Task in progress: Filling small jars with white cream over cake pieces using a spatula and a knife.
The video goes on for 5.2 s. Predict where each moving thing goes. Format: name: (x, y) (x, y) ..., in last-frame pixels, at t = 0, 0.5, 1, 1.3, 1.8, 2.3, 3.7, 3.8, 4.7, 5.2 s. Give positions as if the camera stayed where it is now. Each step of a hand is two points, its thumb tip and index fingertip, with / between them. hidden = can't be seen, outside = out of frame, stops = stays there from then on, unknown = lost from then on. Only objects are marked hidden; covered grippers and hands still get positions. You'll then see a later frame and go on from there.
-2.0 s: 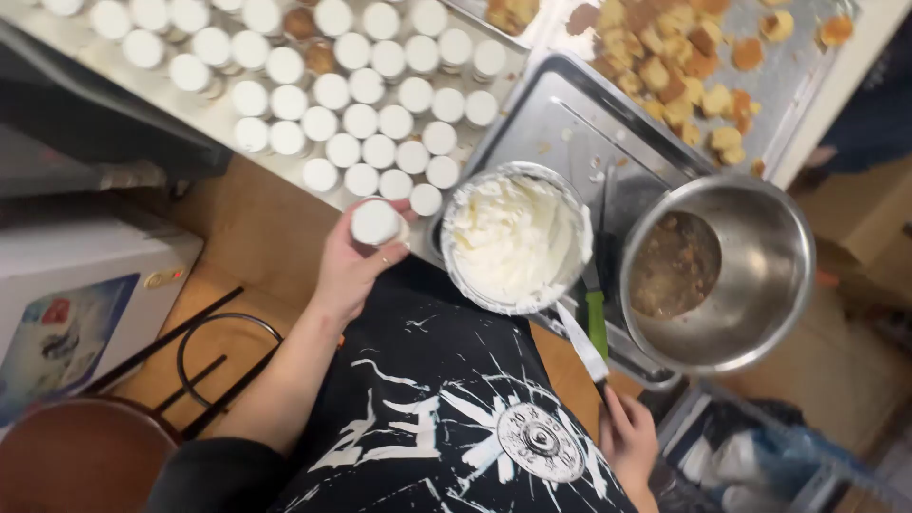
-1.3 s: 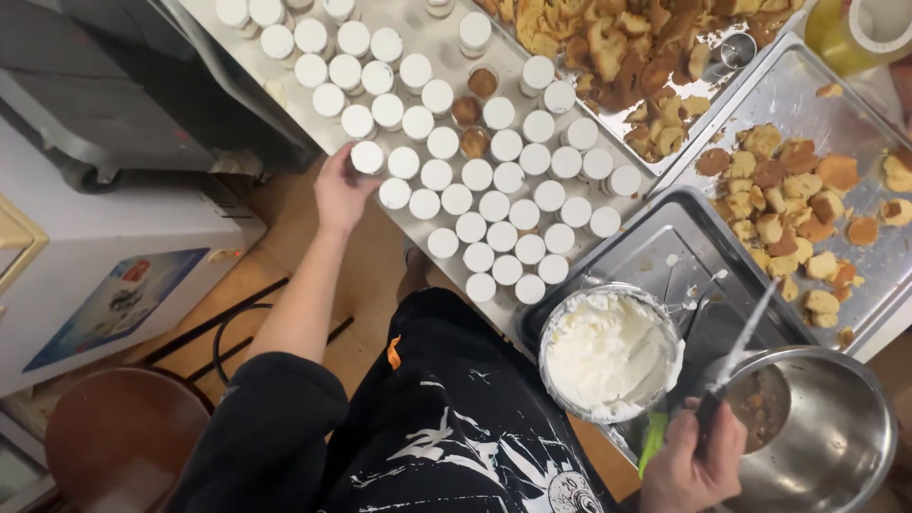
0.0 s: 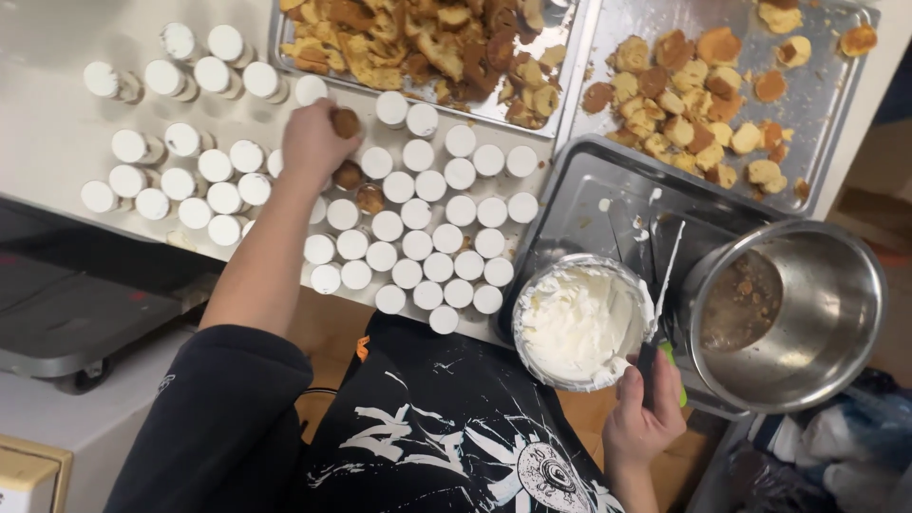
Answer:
small clear cake jar: (342, 124) (496, 277) (568, 318) (538, 314) (518, 317) (520, 314) (565, 327) (595, 341) (611, 355) (571, 330)
black-handled metal spatula: (656, 321) (670, 347) (685, 397) (702, 380) (674, 323) (595, 356) (636, 384) (650, 398) (672, 426) (685, 384)
left hand: (361, 136)/(338, 114) (518, 295)/(504, 253) (584, 341)/(587, 300) (556, 332)/(551, 293) (536, 334)/(522, 299) (538, 332)/(525, 295) (580, 351)/(577, 306) (605, 369)/(604, 321) (621, 384)/(638, 339) (585, 352)/(583, 312)
right hand: (633, 370)/(655, 348) (684, 404)/(700, 376) (713, 441)/(711, 412) (732, 427)/(721, 386) (687, 362)/(674, 342) (618, 379)/(608, 356) (661, 442)/(657, 404) (668, 449)/(674, 420) (710, 490)/(715, 468) (707, 444)/(715, 415)

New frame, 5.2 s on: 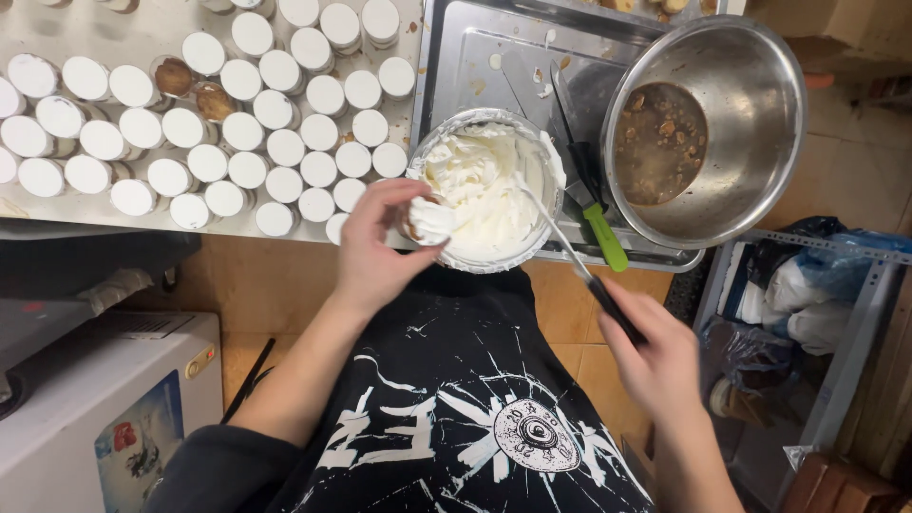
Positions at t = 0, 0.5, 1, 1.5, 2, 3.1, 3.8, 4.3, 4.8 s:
small clear cake jar: (426, 221) (398, 220) (454, 225) (460, 225) (468, 237) (476, 239) (476, 244) stops
black-handled metal spatula: (573, 258) (481, 256) (530, 278) (552, 296) (546, 301) (563, 306) (566, 308) (556, 305) (559, 321)
left hand: (446, 242)/(425, 193) (418, 237)/(391, 192) (463, 253)/(451, 198) (477, 253)/(466, 194) (479, 269)/(479, 209) (487, 266)/(473, 211) (491, 269)/(474, 216) (493, 272)/(475, 220) (488, 276)/(477, 224)
right hand: (601, 319)/(606, 285) (503, 285)/(495, 258) (557, 337)/(561, 298) (585, 351)/(590, 334) (589, 361)/(586, 337) (600, 373)/(601, 343) (609, 385)/(609, 347) (604, 384)/(598, 344) (611, 392)/(601, 353)

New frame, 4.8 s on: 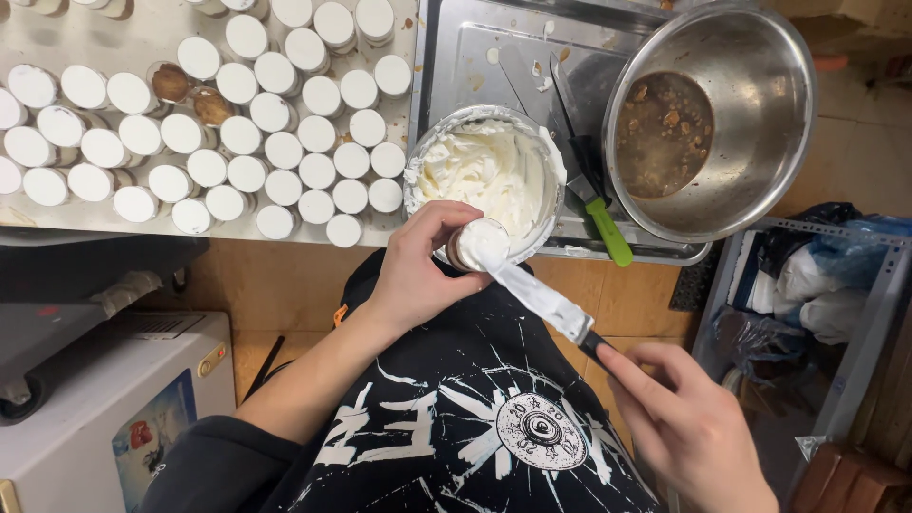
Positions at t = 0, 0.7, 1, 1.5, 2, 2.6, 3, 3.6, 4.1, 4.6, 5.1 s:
small clear cake jar: (479, 244) (478, 238) (474, 232) (456, 215) (391, 186) (384, 193) (399, 195) (395, 193) (384, 192) (459, 217) (461, 220)
black-handled metal spatula: (563, 316) (567, 308) (558, 294) (551, 299) (562, 270) (480, 255) (467, 236) (495, 230) (490, 236) (529, 260) (527, 273)
left hand: (490, 272)/(477, 220) (490, 266)/(478, 215) (489, 264)/(476, 206) (475, 246)/(454, 187) (424, 213)/(384, 159) (413, 221)/(377, 173) (424, 225)/(391, 174) (422, 217)/(390, 170) (411, 215)/(379, 169) (480, 252)/(465, 190) (469, 245)/(459, 187)
right hand: (617, 388)/(606, 348) (625, 387)/(614, 347) (605, 359)/(597, 324) (614, 366)/(606, 324) (611, 323)/(599, 294) (505, 288)/(499, 264) (485, 266)/(482, 244) (507, 256)/(509, 228) (525, 284)/(514, 251) (562, 319)/(563, 302) (569, 333)/(569, 312)

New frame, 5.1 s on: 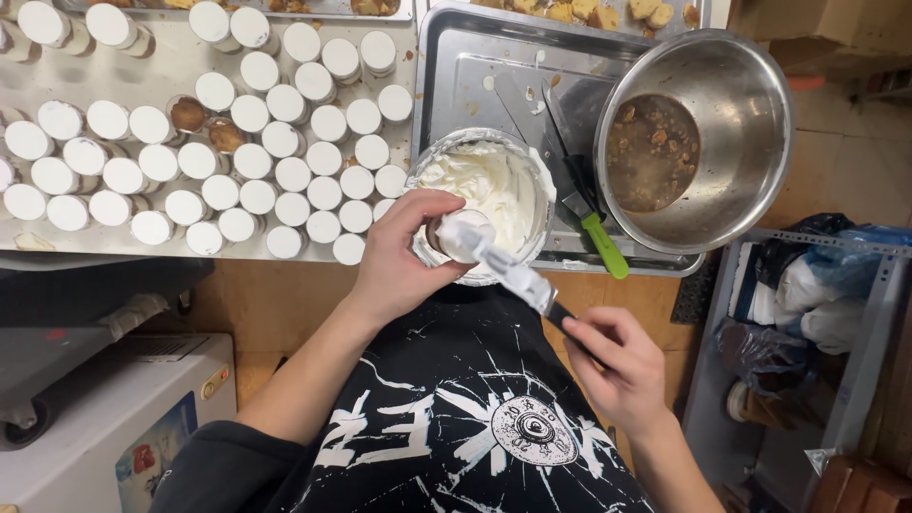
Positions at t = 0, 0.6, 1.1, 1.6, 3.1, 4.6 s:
small clear cake jar: (462, 235) (454, 235) (465, 239) (458, 230) (437, 248) (408, 220)
black-handled metal spatula: (526, 285) (558, 292) (506, 312) (560, 262) (504, 286) (529, 257)
left hand: (470, 259)/(459, 204) (461, 265)/(457, 206) (469, 278)/(471, 213) (458, 272)/(453, 209) (416, 201)/(448, 229) (380, 188)/(418, 202)
right hand: (569, 343)/(568, 322) (601, 347)/(607, 328) (560, 366)/(556, 337) (581, 329)/(584, 297) (544, 341)/(547, 312) (557, 310)/(553, 289)

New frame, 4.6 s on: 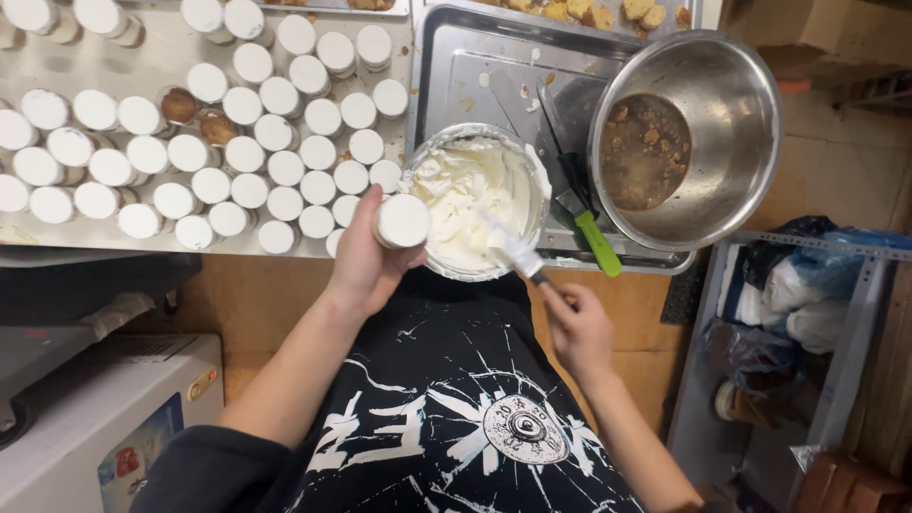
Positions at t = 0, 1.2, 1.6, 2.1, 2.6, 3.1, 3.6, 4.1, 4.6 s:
small clear cake jar: (403, 221) (434, 254) (410, 243) (457, 243) (448, 263) (445, 255) (419, 234) (251, 299) (207, 241)
black-handled metal spatula: (523, 258) (485, 330) (529, 281) (506, 263) (506, 274) (485, 332) (542, 274) (588, 272) (597, 218)
left hand: (376, 188)/(414, 203) (427, 214)/(436, 252) (407, 209)/(430, 251) (414, 202)/(456, 218) (434, 221)/(456, 248) (433, 216)/(451, 240) (421, 259)/(439, 223) (289, 296)/(246, 276) (243, 245)/(188, 232)
right hand: (551, 310)/(547, 290) (538, 375)/(534, 352) (559, 330)/(549, 309) (541, 331)/(537, 285) (546, 332)/(546, 301) (531, 386)/(523, 361) (558, 320)/(557, 296) (584, 331)/(599, 310) (575, 285)/(596, 254)

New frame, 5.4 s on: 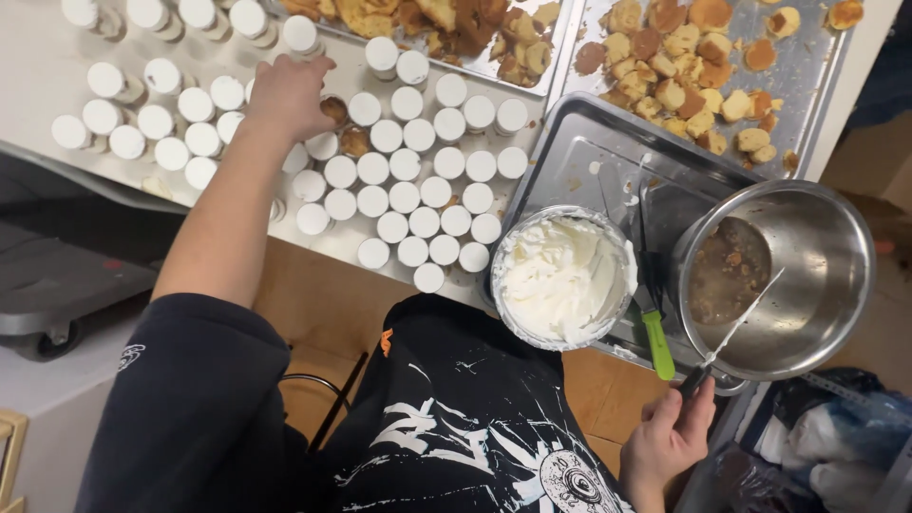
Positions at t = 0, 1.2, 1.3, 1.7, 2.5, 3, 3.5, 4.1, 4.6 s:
small clear cake jar: (332, 111) (394, 238) (426, 259) (474, 282) (458, 288) (462, 290) (484, 300) (484, 296) (478, 276)
black-handled metal spatula: (724, 343) (602, 305) (634, 297) (592, 298) (600, 219) (611, 255) (589, 300) (596, 266) (562, 317)
left hand: (328, 122)/(329, 70) (379, 255)/(388, 220) (408, 272)/(419, 237) (480, 318)/(480, 256) (476, 313)/(465, 267) (481, 314)/(467, 269) (504, 323)/(489, 275) (508, 315)/(486, 272) (502, 295)/(480, 250)
right hand: (672, 394)/(706, 374) (639, 352)/(637, 324) (647, 335)/(642, 306) (625, 321)/(608, 299) (621, 223)/(622, 226) (635, 278)/(625, 258) (625, 316)/(612, 298) (618, 290)/(609, 269) (596, 335)/(575, 319)

